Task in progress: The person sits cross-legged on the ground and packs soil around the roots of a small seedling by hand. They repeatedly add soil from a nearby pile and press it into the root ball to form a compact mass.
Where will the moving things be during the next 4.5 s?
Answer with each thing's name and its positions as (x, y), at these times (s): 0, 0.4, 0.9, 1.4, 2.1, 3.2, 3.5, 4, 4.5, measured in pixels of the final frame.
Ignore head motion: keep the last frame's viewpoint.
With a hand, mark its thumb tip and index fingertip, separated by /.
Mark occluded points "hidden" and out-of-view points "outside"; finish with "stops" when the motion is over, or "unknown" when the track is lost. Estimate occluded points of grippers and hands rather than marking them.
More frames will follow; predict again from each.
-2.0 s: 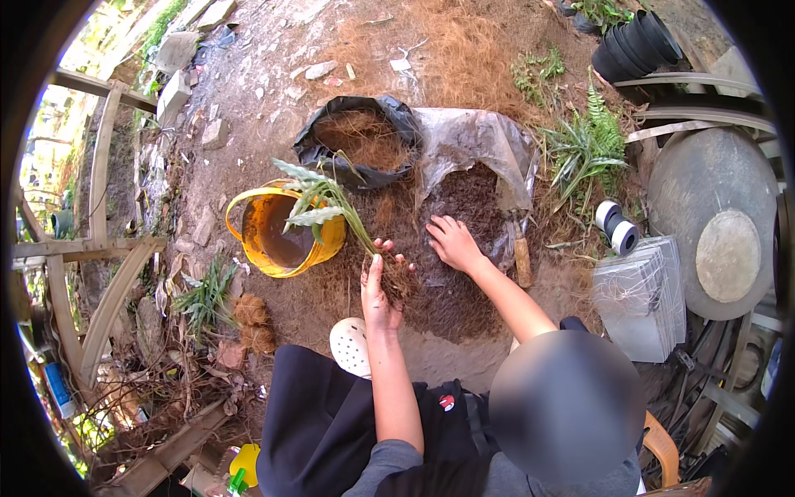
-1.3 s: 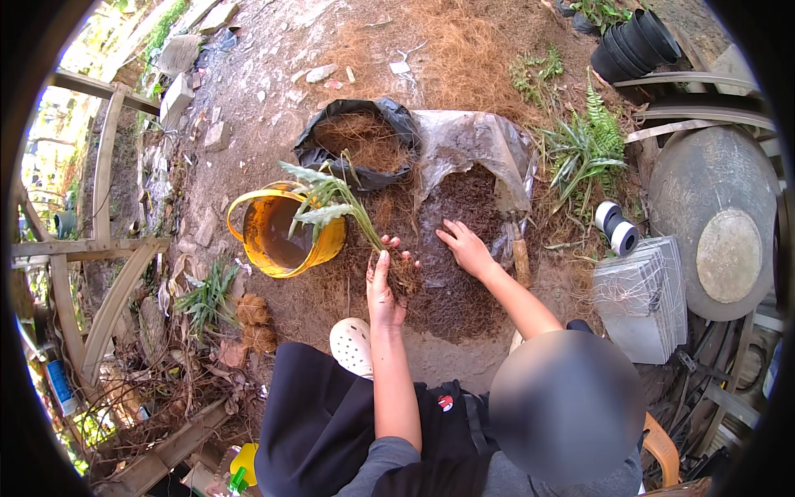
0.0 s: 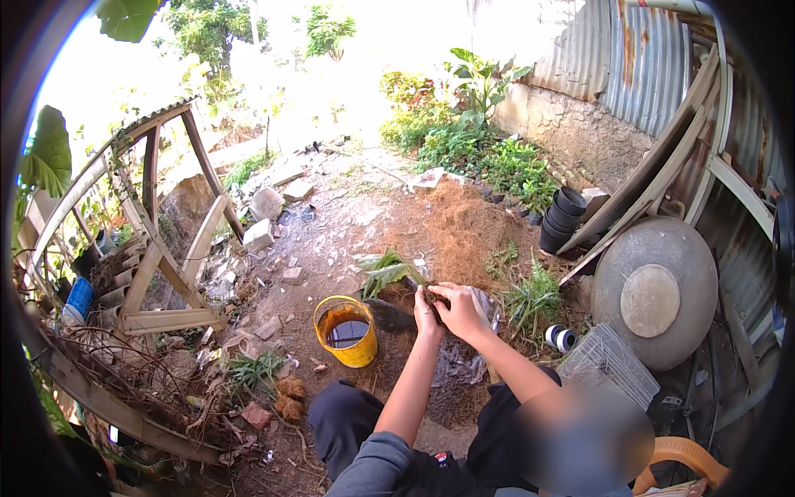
leafy seedling with soil root ball: (415, 281) (428, 291) (433, 290) (433, 292) (438, 294) (435, 294) (436, 296) (423, 298) (430, 300)
left hand: (417, 286)/(433, 282) (432, 297)/(444, 296) (434, 298)/(444, 299) (426, 298)/(444, 296) (432, 298)/(446, 293) (429, 302)/(447, 299) (431, 303)/(446, 301) (428, 300)/(429, 295) (432, 302)/(441, 297)
right hand: (439, 302)/(433, 286) (449, 314)/(440, 298) (450, 313)/(447, 306) (442, 317)/(439, 299) (450, 305)/(459, 292) (438, 315)/(436, 300) (441, 312)/(443, 295) (436, 320)/(443, 313) (445, 311)/(449, 299)

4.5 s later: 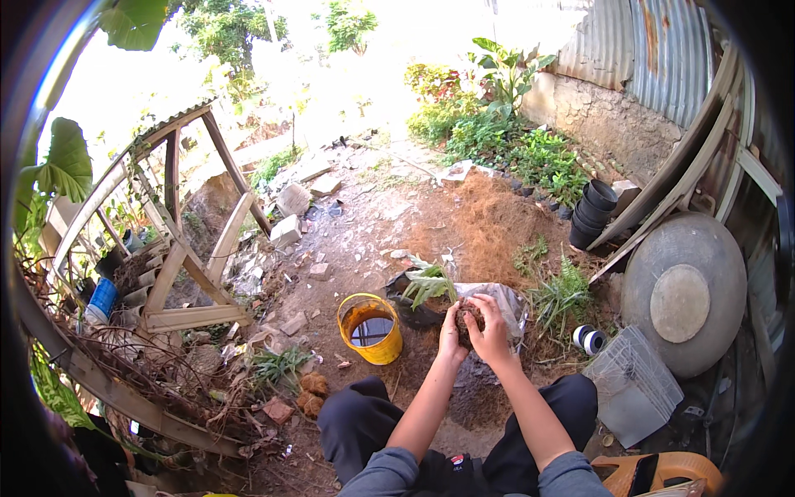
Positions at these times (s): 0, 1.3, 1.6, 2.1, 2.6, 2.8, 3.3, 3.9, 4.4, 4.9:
leafy seedling with soil root ball: (453, 301) (466, 293) (467, 296) (471, 295) (467, 300) (466, 297) (467, 295) (462, 303) (458, 299) (457, 295)

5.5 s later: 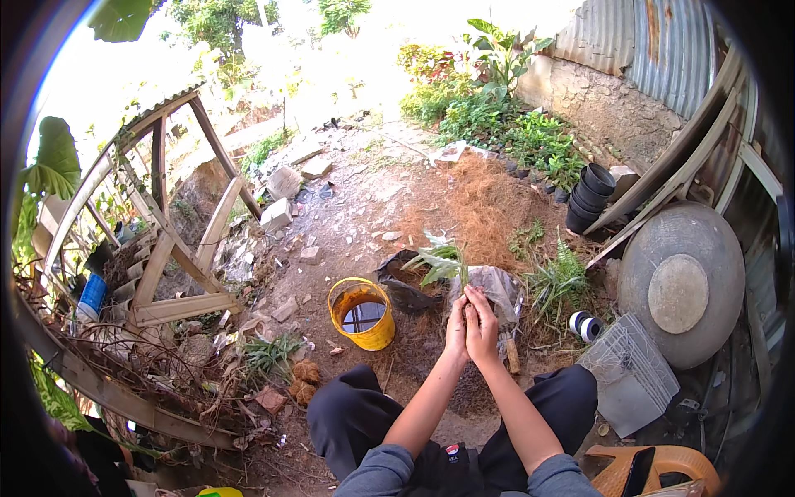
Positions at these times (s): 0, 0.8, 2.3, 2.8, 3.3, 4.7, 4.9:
leafy seedling with soil root ball: (462, 280) (465, 283) (457, 284) (456, 291) (471, 296) (474, 315) (478, 320)
left hand: (459, 298)/(472, 292) (452, 291)/(475, 285) (455, 294)/(473, 284) (448, 292)/(469, 281) (462, 294)/(477, 292) (470, 312)/(483, 308) (477, 320)/(490, 321)
right hand: (468, 306)/(467, 289) (468, 305)/(472, 287) (463, 312)/(463, 290) (473, 309)/(469, 293) (493, 302)/(485, 293) (500, 294)/(482, 305) (494, 295)/(487, 297)

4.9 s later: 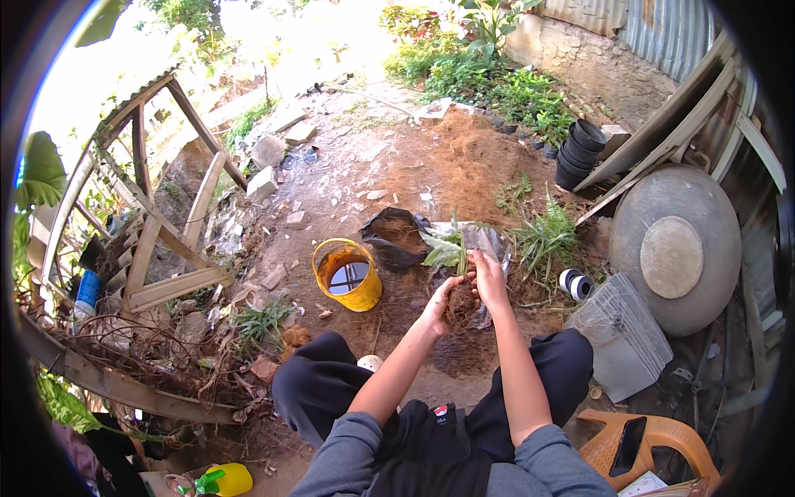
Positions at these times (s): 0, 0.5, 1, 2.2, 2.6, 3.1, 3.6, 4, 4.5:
leafy seedling with soil root ball: (460, 276) (403, 217) (330, 226) (408, 264) (406, 266) (404, 267) (422, 268) (433, 251) (441, 258)
left hand: (458, 276)/(472, 277) (405, 207)/(419, 208) (327, 210)/(341, 207) (408, 265)/(417, 261) (405, 268)/(414, 265) (404, 267)/(412, 264) (420, 260)/(429, 256) (425, 250)/(447, 245) (432, 252)/(451, 251)
right hand: (475, 250)/(469, 252) (474, 247)/(467, 249) (462, 266)/(459, 263) (462, 287)/(461, 268) (454, 289)/(456, 273) (464, 308)/(457, 302) (495, 241)/(487, 244) (446, 246)/(445, 241) (454, 260)/(454, 245)

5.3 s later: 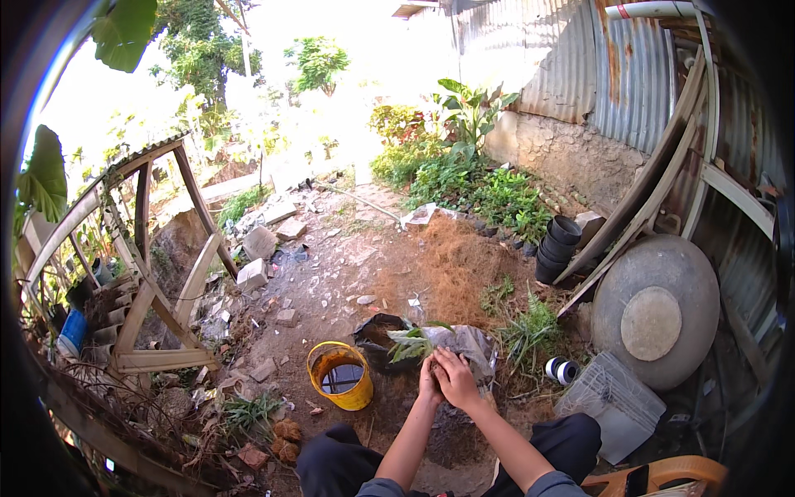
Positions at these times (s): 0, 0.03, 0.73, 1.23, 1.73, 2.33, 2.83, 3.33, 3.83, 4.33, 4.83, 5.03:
right hand: (437, 369)/(437, 351) (439, 368)/(439, 350) (434, 376)/(434, 354) (431, 376)/(427, 361) (441, 371)/(444, 354) (449, 363)/(454, 350) (443, 372)/(443, 356) (447, 364)/(448, 348) (447, 362)/(453, 347) (446, 364)/(448, 345) (453, 365)/(465, 341) (441, 376)/(455, 351)

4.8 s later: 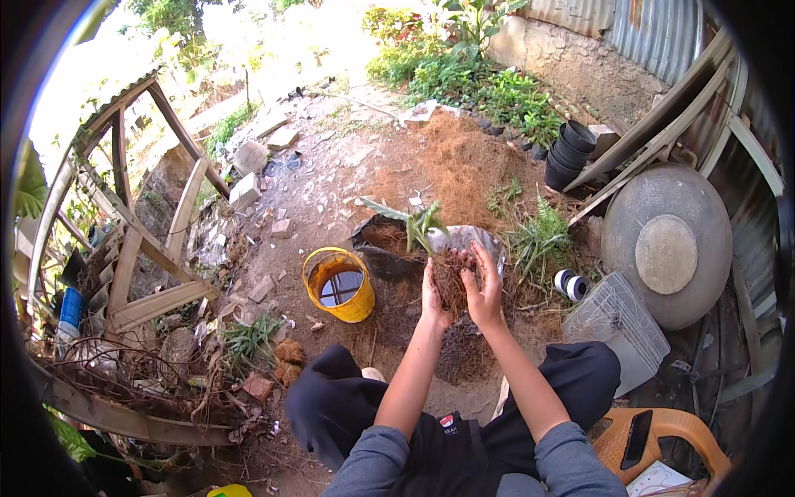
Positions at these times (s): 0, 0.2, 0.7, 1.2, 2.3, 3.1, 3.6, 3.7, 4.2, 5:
leafy seedling with soil root ball: (437, 257) (436, 255) (439, 256) (443, 258) (451, 257) (442, 262) (436, 257) (441, 259) (424, 267) (427, 259)
left hand: (430, 260)/(457, 247) (433, 261)/(457, 253) (425, 262)/(450, 250) (432, 265)/(455, 255) (441, 267)/(460, 262) (437, 268)/(459, 261) (434, 271)/(452, 262) (438, 270)/(453, 261) (419, 269)/(434, 258) (422, 263)/(441, 254)
right hand: (462, 271)/(476, 243) (449, 283)/(464, 254) (460, 271)/(462, 249) (467, 265)/(464, 249) (446, 280)/(447, 264) (453, 280)/(453, 265) (445, 287)/(443, 267) (439, 291)/(438, 272) (451, 284)/(450, 268) (443, 284)/(452, 260)

